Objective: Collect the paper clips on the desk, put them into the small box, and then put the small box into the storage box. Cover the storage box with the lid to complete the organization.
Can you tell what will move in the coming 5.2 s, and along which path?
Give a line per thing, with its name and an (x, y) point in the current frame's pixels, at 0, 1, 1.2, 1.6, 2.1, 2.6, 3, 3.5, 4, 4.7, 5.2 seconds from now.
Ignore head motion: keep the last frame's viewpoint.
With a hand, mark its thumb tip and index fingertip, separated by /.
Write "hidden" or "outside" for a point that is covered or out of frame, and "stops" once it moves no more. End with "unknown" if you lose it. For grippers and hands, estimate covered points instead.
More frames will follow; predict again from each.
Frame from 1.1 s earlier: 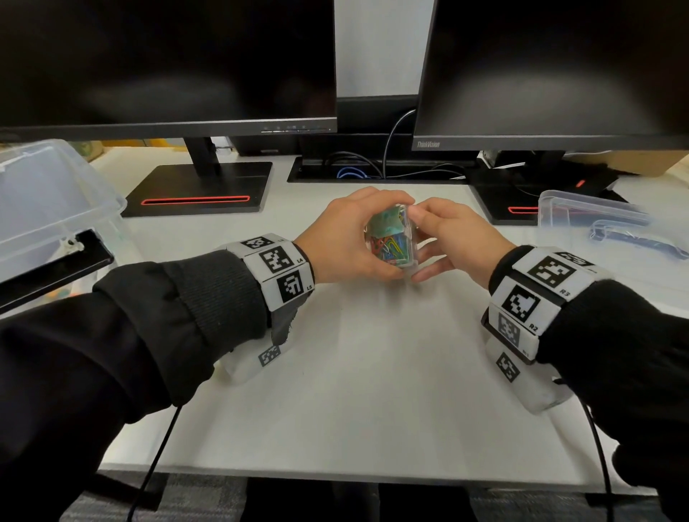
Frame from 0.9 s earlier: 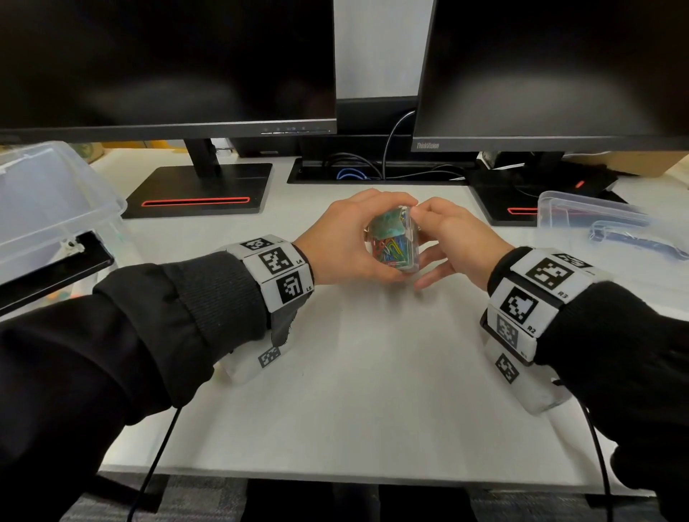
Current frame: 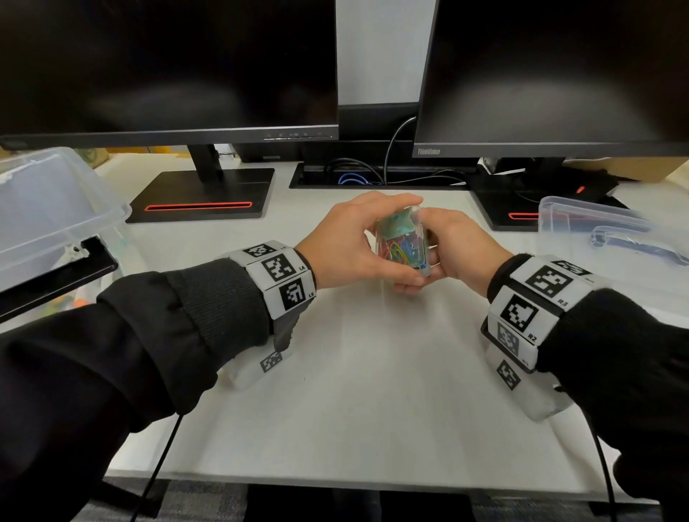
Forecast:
small clear box of paper clips: (403, 241) (394, 241) (393, 238) (380, 241) hidden hidden hidden hidden hidden hidden (73, 262)
left hand: (419, 275)/(423, 197) (408, 285)/(424, 207) (409, 285)/(423, 204) (402, 258)/(408, 206) unknown
right hand: (410, 208)/(393, 228) (391, 247)/(384, 214) (394, 246)/(388, 206) (388, 236)/(383, 211) unknown

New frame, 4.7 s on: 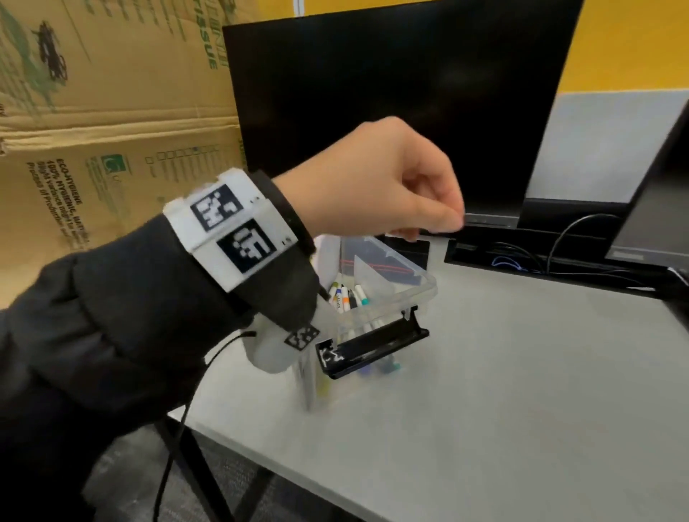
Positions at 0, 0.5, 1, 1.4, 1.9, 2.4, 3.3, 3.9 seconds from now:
clear plastic lid with black handle: outside outside outside hidden hidden hidden (341, 268) (356, 277)

